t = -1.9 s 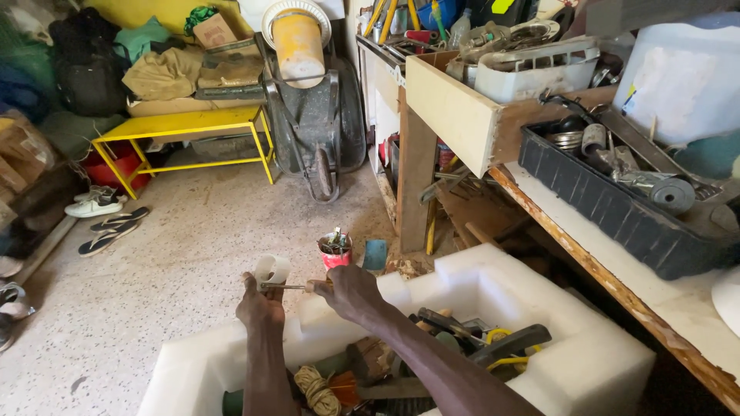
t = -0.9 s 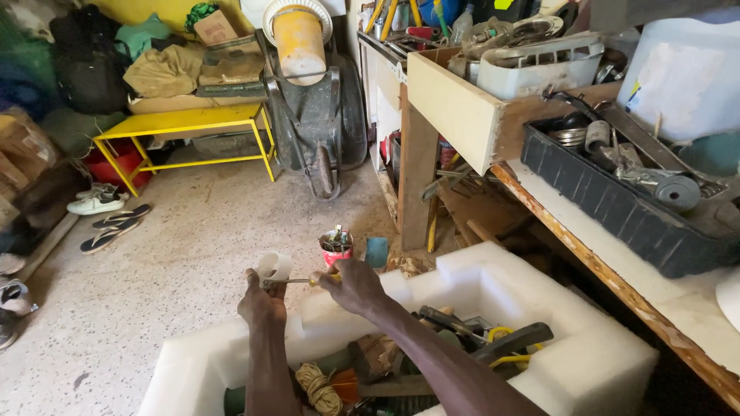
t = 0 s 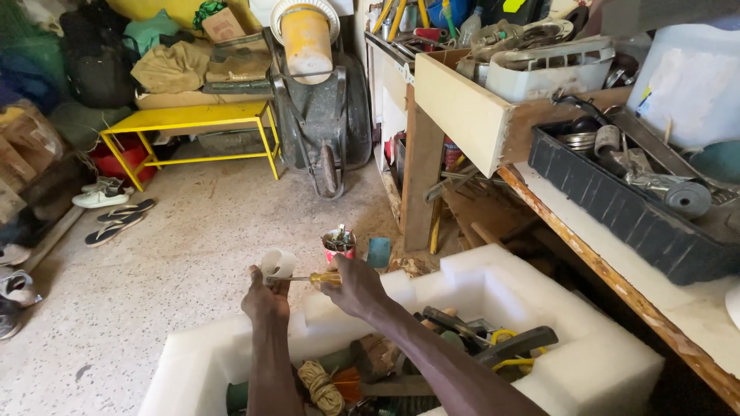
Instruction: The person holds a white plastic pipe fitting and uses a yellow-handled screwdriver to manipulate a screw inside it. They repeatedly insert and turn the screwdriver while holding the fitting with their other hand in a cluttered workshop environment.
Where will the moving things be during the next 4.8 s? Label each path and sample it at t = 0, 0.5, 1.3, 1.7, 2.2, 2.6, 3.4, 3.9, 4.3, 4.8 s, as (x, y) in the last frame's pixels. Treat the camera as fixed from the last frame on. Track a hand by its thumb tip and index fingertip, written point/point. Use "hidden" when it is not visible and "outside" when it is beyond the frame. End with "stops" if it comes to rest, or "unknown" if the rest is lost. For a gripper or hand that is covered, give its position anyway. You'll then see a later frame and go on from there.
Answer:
white plastic pipe fitting: (275, 265) (277, 263) (281, 244) (271, 257) (267, 252) (268, 248) (270, 254) (277, 251) (286, 244) (284, 234)
yellow-handled screwdriver: (311, 277) (310, 280) (324, 272) (324, 273) (311, 270) (309, 262) (302, 268) (303, 258) (310, 244) (322, 230)
left hand: (249, 267)/(263, 275) (249, 266)/(264, 272) (254, 255)/(264, 252) (254, 257)/(262, 250) (239, 264)/(247, 266) (238, 262)/(252, 265) (245, 263)/(249, 271) (251, 258)/(261, 257) (268, 252)/(284, 257) (272, 248)/(291, 249)
right hand: (324, 289)/(332, 278) (320, 293)/(327, 276) (342, 255)/(346, 286) (344, 261)/(349, 280) (330, 282)/(336, 266) (326, 264)/(332, 249) (310, 259)/(319, 252) (318, 255)/(328, 255) (317, 231)/(320, 231) (334, 217)/(340, 215)

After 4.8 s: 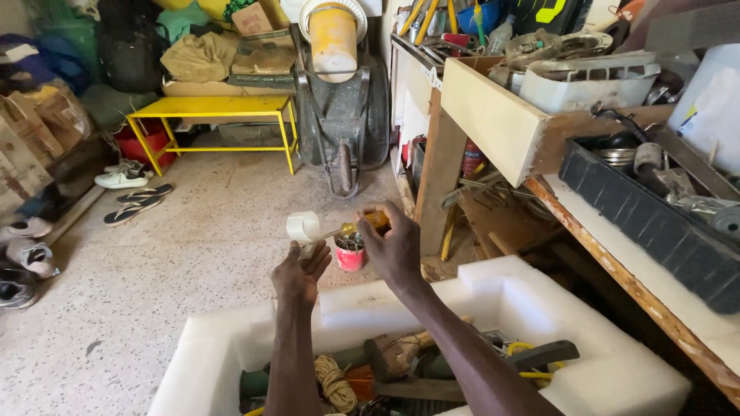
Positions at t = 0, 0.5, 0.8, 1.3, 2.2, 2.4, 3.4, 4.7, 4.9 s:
white plastic pipe fitting: (304, 230) (315, 229) (324, 230) (319, 230) (320, 227) (336, 222) (359, 221) (358, 230) (358, 230)
yellow-handled screwdriver: (346, 229) (359, 229) (362, 231) (363, 231) (373, 246) (389, 289) (396, 296) (383, 219) (383, 218)
left hand: (292, 243)/(309, 245) (306, 242)/(317, 248) (314, 241)/(324, 248) (314, 242)/(323, 246) (319, 239)/(330, 240) (332, 236)/(342, 235) (351, 238)/(359, 241) stops
right hand: (359, 217)/(364, 215) (374, 218)/(378, 215) (375, 217)/(378, 216) (372, 218)/(379, 218) (406, 222)/(398, 235) (387, 236)/(386, 245) (370, 243)/(369, 252) (390, 190)/(401, 185) (389, 190)/(400, 184)

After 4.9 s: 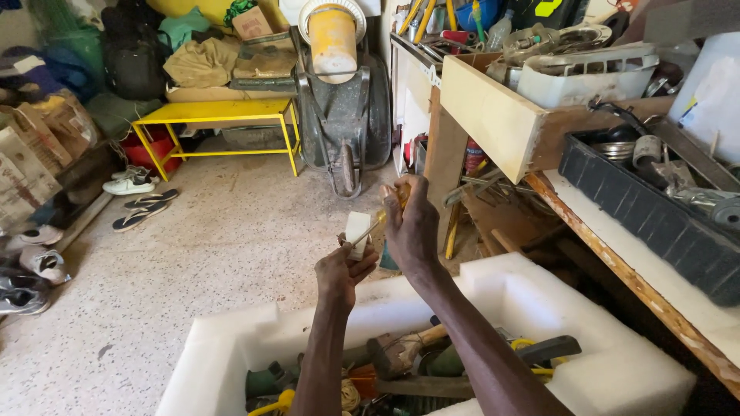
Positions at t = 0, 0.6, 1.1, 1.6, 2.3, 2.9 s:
white plastic pipe fitting: (357, 230) (351, 232) (363, 242) (385, 250) (395, 278) (396, 275)
yellow-handled screwdriver: (379, 218) (368, 218) (357, 221) (369, 228) (371, 235) (382, 237)
left hand: (348, 242)/(358, 245) (343, 244)/(352, 245) (352, 252)/(359, 255) (378, 265)/(381, 266) (376, 267)/(380, 270) (381, 289)/(376, 270)
right hand: (385, 190)/(396, 184) (370, 201)/(368, 182) (349, 206)/(364, 194) (354, 215)/(362, 201) (356, 230)/(367, 209) (372, 225)/(378, 202)

